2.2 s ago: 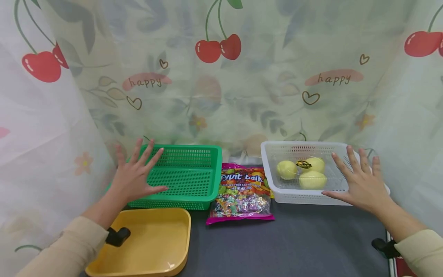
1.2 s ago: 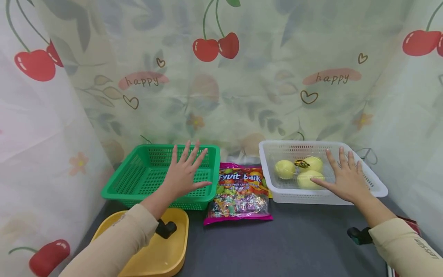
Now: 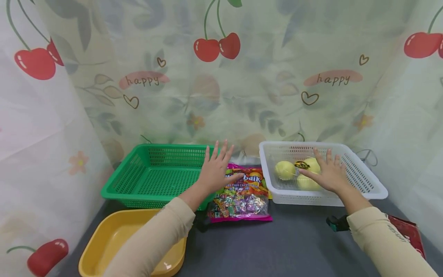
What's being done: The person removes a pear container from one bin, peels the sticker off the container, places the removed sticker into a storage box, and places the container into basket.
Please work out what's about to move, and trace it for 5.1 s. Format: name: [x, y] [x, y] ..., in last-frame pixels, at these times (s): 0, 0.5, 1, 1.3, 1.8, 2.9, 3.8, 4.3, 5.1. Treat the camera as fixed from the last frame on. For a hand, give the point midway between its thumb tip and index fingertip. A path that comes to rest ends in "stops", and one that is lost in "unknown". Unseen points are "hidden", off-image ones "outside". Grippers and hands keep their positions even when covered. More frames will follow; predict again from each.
right hand: [305, 157] [310, 153] [315, 155] [320, 157] [318, 164] [319, 167] [320, 166] [324, 165] [326, 163]

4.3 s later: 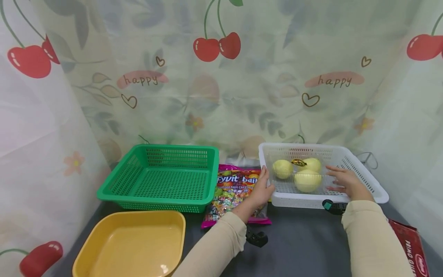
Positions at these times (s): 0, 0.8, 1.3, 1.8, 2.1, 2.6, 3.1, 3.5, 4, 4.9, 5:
clear plastic container of pears: [299, 172] [299, 172] [299, 171] [300, 171] [300, 171] [305, 171] [308, 168] [310, 166] stops
black and gold sticker: [299, 162] [298, 161] [298, 161] [299, 161] [300, 162] [305, 162] [308, 159] [309, 157] [312, 155] stops
right hand: [324, 168] [327, 166] [324, 169] [328, 169] [330, 167] [333, 168] [337, 169] [340, 168] [343, 167] [341, 160] [340, 161]

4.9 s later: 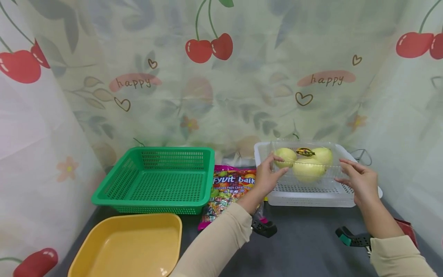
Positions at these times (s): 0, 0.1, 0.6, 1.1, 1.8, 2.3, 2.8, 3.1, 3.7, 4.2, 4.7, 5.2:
clear plastic container of pears: [305, 162] [305, 161] [305, 161] [304, 162] [300, 163] [297, 165] [293, 167] [290, 168] [284, 172] [278, 178] [272, 185] [267, 195]
black and gold sticker: [305, 152] [306, 151] [306, 151] [304, 152] [301, 153] [298, 154] [294, 155] [291, 157] [285, 160] [279, 166] [273, 174] [268, 184]
left hand: [283, 164] [283, 164] [283, 163] [281, 164] [277, 167] [274, 168] [270, 170] [266, 172] [261, 178] [254, 184] [247, 195] [242, 207]
right hand: [334, 158] [334, 158] [335, 158] [335, 159] [332, 161] [330, 163] [327, 166] [323, 168] [317, 175] [312, 182] [308, 189] [305, 203]

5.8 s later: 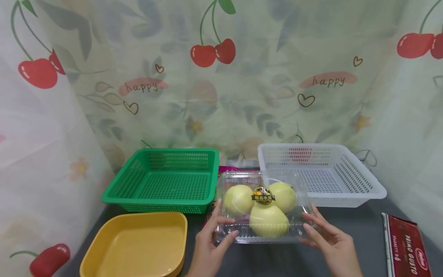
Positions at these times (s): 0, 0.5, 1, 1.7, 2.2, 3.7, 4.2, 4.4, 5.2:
clear plastic container of pears: [262, 207] [258, 218] [256, 232] [251, 242] [249, 246] stops
black and gold sticker: [263, 196] [259, 208] [257, 220] [252, 233] [249, 237] stops
left hand: [237, 223] [231, 237] [228, 254] [224, 264] [220, 269] [218, 273] stops
right hand: [301, 214] [298, 225] [296, 238] [288, 254] unknown

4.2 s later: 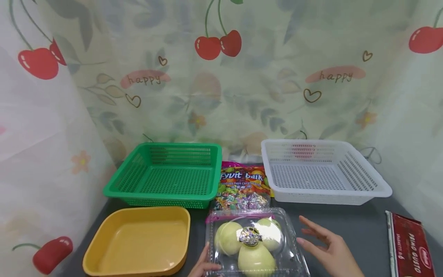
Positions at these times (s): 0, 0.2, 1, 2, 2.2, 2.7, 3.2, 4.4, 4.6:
right hand: [295, 222] [289, 218] [260, 217] [245, 217] [245, 217] [248, 221] [249, 224] stops

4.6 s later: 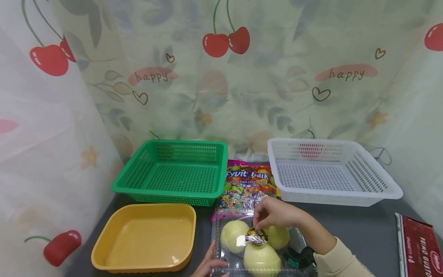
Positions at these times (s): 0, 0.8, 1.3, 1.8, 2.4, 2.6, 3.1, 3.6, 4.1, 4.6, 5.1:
black and gold sticker: [257, 237] [257, 235] [257, 235] [257, 235] [257, 230] [256, 231] [252, 228] [247, 223] [238, 219] [228, 215] [212, 214]
left hand: [229, 265] [228, 267] [228, 266] [229, 264] [229, 264] [228, 262] [227, 258] [224, 252] [208, 242] [173, 228] [130, 215]
right hand: [254, 225] [254, 223] [254, 223] [255, 223] [255, 218] [254, 218] [250, 215] [246, 211] [237, 206] [228, 203] [213, 202]

